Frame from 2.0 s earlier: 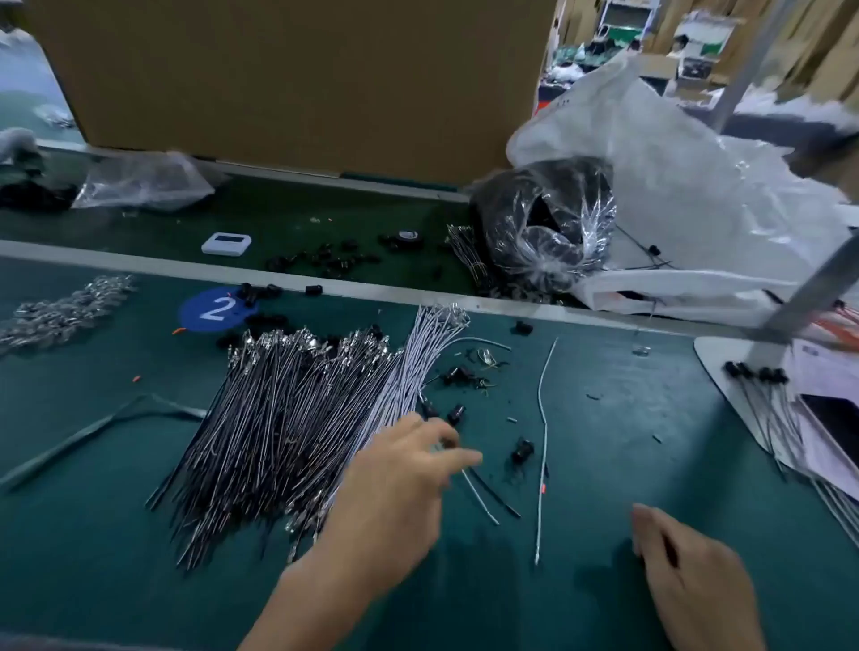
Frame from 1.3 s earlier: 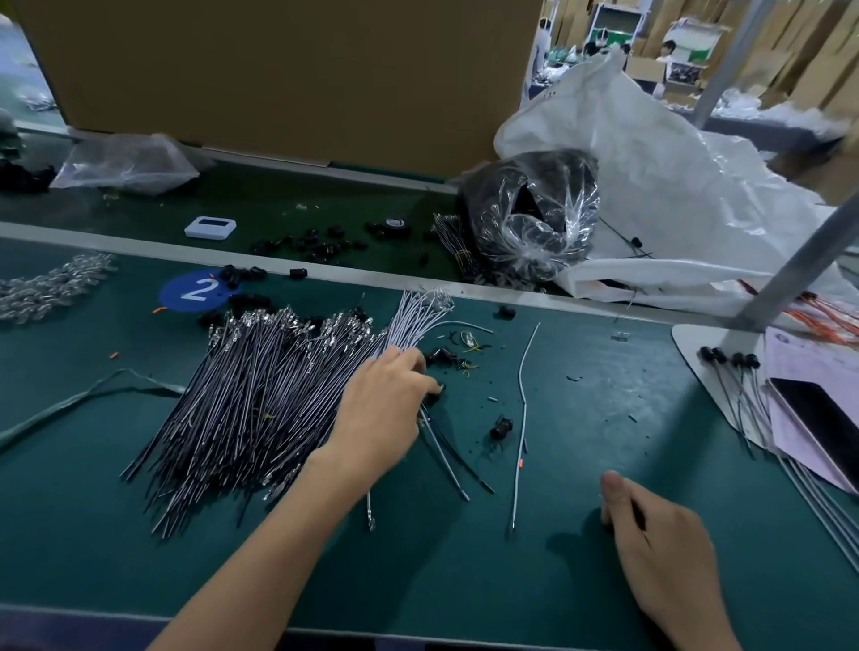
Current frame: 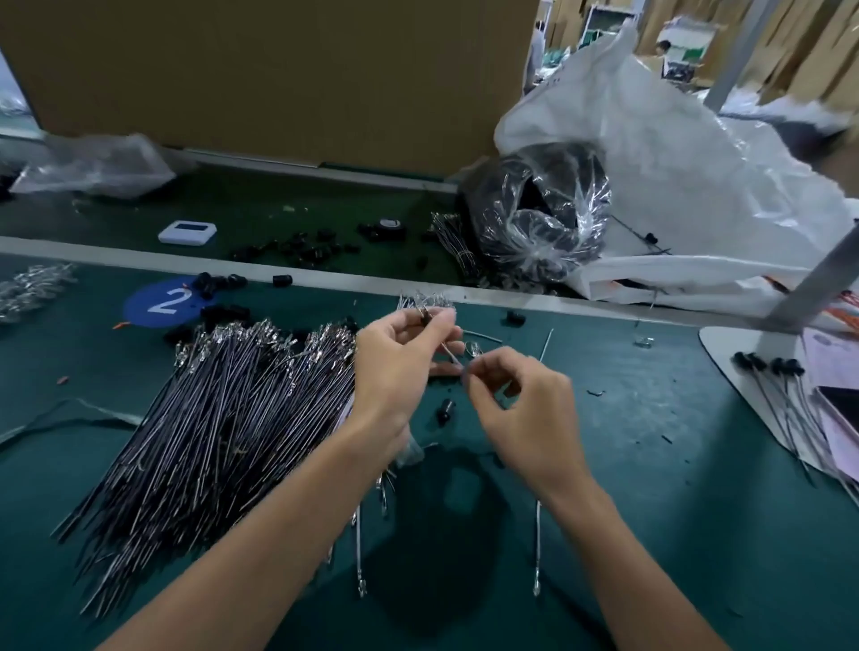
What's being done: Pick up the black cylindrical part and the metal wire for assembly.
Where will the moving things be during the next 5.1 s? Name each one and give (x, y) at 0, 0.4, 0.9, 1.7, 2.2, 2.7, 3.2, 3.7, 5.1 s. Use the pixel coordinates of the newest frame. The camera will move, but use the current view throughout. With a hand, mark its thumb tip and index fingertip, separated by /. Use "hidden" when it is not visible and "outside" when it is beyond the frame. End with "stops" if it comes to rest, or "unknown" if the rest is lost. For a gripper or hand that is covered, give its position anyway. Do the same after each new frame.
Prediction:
black socket with two wires attached: (451, 354) (462, 365) (462, 361) (460, 361) (461, 364) (460, 365) (459, 364) (460, 373) (478, 347)
left hand: (448, 315)/(451, 320) (466, 335)/(464, 329) (445, 331)/(456, 315) (429, 326)/(441, 314) (435, 329)/(445, 321) (441, 335)/(450, 328) (451, 341)/(454, 335) (457, 350)/(457, 350) (487, 365)/(489, 334)
right hand: (464, 375)/(464, 377) (457, 373)/(455, 361) (454, 371)/(455, 372) (458, 372)/(456, 379) (455, 377)/(460, 376) (453, 379)/(459, 382) (454, 379)/(455, 374) (455, 381)/(455, 376) (466, 368)/(474, 392)

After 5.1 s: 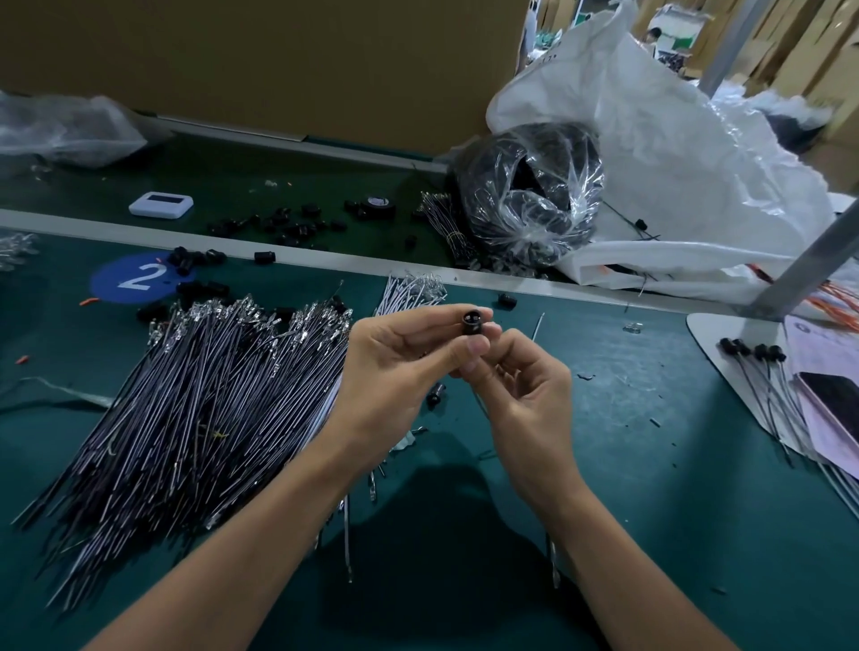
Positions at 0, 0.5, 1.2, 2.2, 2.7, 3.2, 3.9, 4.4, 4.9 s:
black socket with two wires attached: (472, 326) (469, 331) (466, 328) (437, 324) (445, 325) (445, 328) (461, 347) (478, 354) (475, 360)
small clear bulb: hidden hidden hidden hidden hidden hidden (548, 331) (498, 349) (495, 350)
left hand: (482, 345)/(485, 313) (481, 350)/(485, 316) (482, 346)/(483, 324) (441, 330)/(449, 319) (450, 333)/(460, 324) (447, 337)/(457, 324) (462, 358)/(476, 339) (480, 373)/(492, 333) (475, 376)/(491, 337)
right hand: (459, 349)/(467, 373) (456, 360)/(463, 381) (447, 370)/(451, 383) (519, 256)/(505, 259) (502, 264)/(502, 264) (521, 255)/(502, 260) (552, 334)/(546, 320) (501, 344)/(497, 337) (496, 346)/(492, 339)

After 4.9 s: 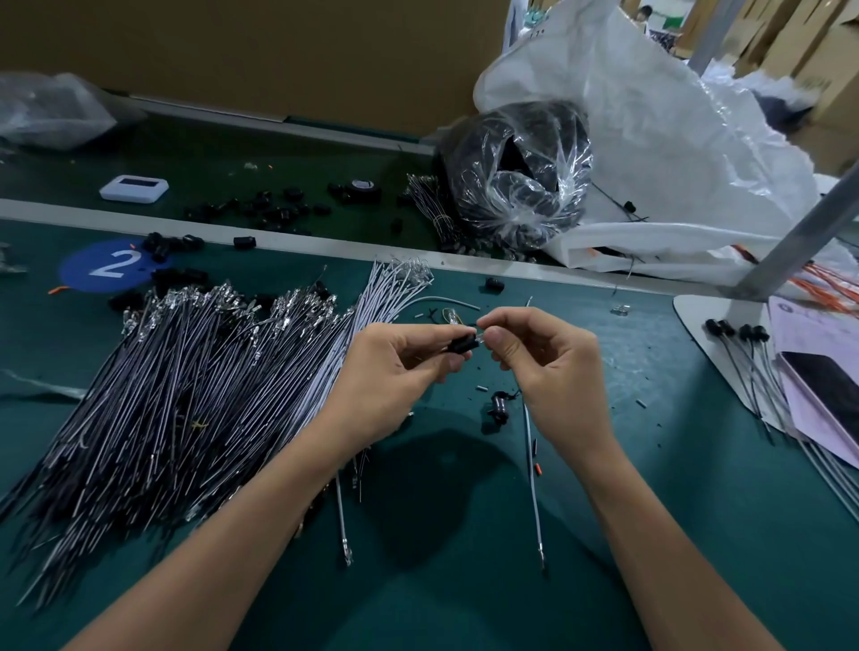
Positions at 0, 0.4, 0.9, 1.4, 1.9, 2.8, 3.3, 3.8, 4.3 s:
black socket with two wires attached: (460, 345) (463, 345) (468, 359) (471, 366) (470, 365) (463, 347) (460, 333) (473, 346) (468, 346)
small clear bulb: (481, 334) (479, 339) (486, 354) (486, 362) (487, 361) (491, 334) (506, 319) (485, 338) (484, 339)
left hand: (461, 361)/(477, 321) (465, 361)/(478, 327) (462, 374)/(472, 338) (462, 379)/(474, 341) (464, 377)/(480, 340) (471, 366)/(475, 341) (469, 351)/(477, 315) (473, 363)/(478, 340) (469, 363)/(474, 334)
right hand: (482, 330)/(478, 323) (480, 335)/(474, 323) (483, 350)/(485, 350) (484, 360)/(489, 361) (483, 356)/(486, 360) (492, 340)/(500, 315) (508, 330)/(516, 305) (488, 342)/(490, 327) (490, 337)/(491, 328)

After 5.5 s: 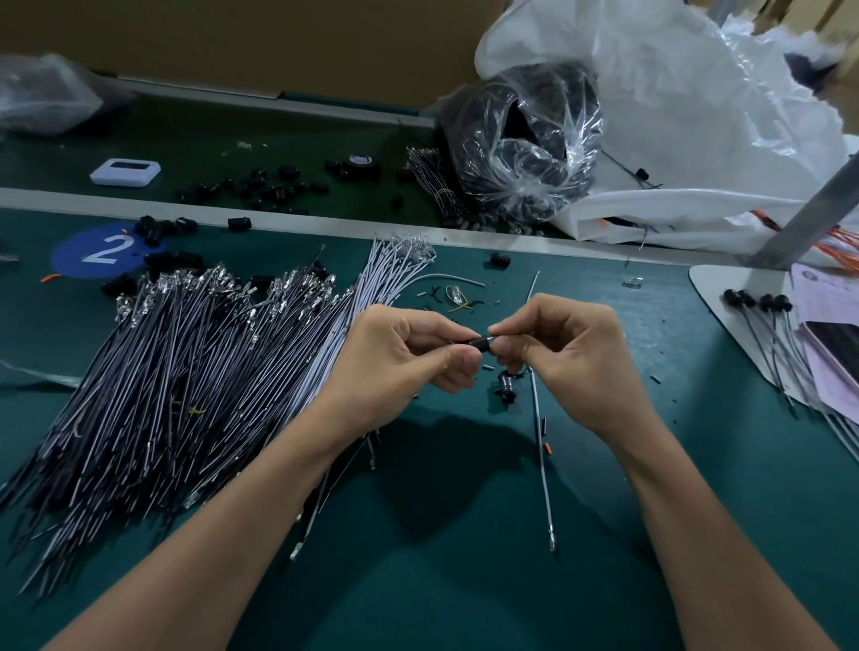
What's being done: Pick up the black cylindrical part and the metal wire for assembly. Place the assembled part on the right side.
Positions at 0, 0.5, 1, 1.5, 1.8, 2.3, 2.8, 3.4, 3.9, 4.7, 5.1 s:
black socket with two wires attached: (478, 345) (483, 351) (600, 305) (640, 359) (678, 399) stops
white wire with metal terminal: hidden hidden hidden hidden hidden (382, 383) (542, 307) (543, 313) (511, 296) (536, 290) (500, 298)
black wire with metal terminal: hidden hidden hidden hidden hidden hidden hidden hidden (463, 318) (533, 263) (482, 298)
left hand: (477, 357)/(481, 341) (481, 356)/(486, 337) (426, 275)/(457, 287) (327, 235)/(353, 246) (287, 227)/(320, 240) (290, 228)/(331, 245) (356, 282)/(353, 277) (250, 315)/(270, 309) (453, 255)/(449, 249) (520, 326)/(516, 335) (468, 256)/(474, 251)
right hand: (489, 341)/(494, 335) (483, 355)/(492, 346) (646, 282)/(627, 278) (613, 315)/(617, 303) (378, 362)/(400, 374) (381, 359)/(395, 377) (530, 291)/(516, 290) (531, 293)/(524, 297) (506, 302)/(496, 312) (530, 281)/(531, 279) (494, 315)/(491, 310)

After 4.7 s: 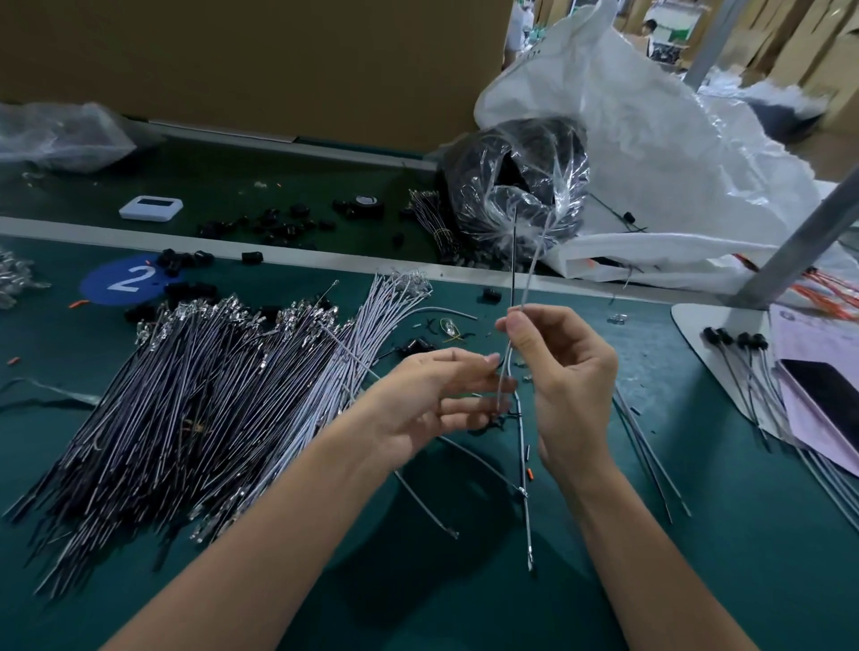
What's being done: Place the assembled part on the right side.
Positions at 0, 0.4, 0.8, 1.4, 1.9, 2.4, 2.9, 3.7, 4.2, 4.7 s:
white wire with metal terminal: (515, 326) (483, 332) (472, 347) (496, 333) (508, 321) (504, 328) (502, 330) (504, 335) (488, 343) (485, 346)
black wire with metal terminal: (513, 302) (467, 332) (463, 347) (478, 331) (496, 328) (495, 334) (493, 338) (494, 343) (481, 351) (482, 355)
black cylindrical socket: (414, 385) (414, 385) (414, 385) (414, 385) (436, 331) (429, 331) (426, 335) (439, 343) (448, 349) (457, 356)
left hand: (503, 358)/(499, 366) (454, 295)/(462, 289) (453, 310)/(455, 296) (430, 322)/(425, 325) (441, 345)/(443, 330) (443, 342)/(442, 317) (438, 344)/(445, 323) (441, 357)/(452, 332) (450, 362)/(458, 339) (462, 369)/(465, 343)
right hand: (511, 318)/(511, 316) (478, 348)/(475, 343) (468, 361)/(471, 359) (490, 343)/(490, 345) (512, 333)/(511, 333) (514, 339)/(510, 336) (510, 340)/(507, 340) (510, 344)/(509, 347) (495, 351)/(492, 358) (491, 352)/(488, 358)

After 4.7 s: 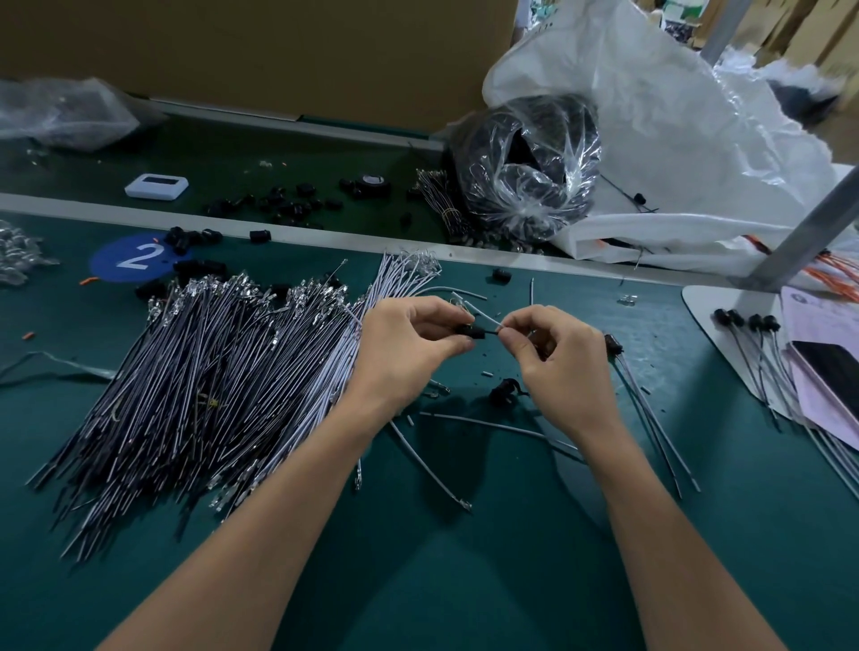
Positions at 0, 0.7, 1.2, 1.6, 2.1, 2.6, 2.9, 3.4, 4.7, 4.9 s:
white wire with metal terminal: (497, 323) (493, 321) (489, 324) (490, 325) (470, 312) (462, 285) (560, 357) (513, 393) (504, 375) (503, 376)
black wire with metal terminal: (494, 333) (493, 325) (487, 330) (488, 330) (470, 316) (462, 289) (563, 346) (516, 406) (505, 383) (505, 384)
black cylindrical socket: (470, 332) (482, 318) (442, 295) (455, 305) (483, 322) (527, 297) (593, 269) (481, 315) (475, 309) (474, 310)
left hand: (473, 347)/(478, 320) (469, 317)/(474, 305) (428, 290)/(429, 283) (443, 298)/(443, 290) (473, 314)/(476, 307) (387, 278)/(387, 271) (411, 279)/(430, 266) (488, 322)/(489, 306) (470, 295)/(471, 287) (467, 295)/(468, 288)
right hand: (502, 330)/(500, 335) (489, 326)/(491, 319) (499, 336)/(496, 336) (498, 331)/(496, 335) (472, 332)/(480, 315) (523, 304)/(530, 300) (592, 279)/(580, 277) (473, 339)/(491, 308) (476, 331)/(472, 330) (474, 332)/(470, 331)

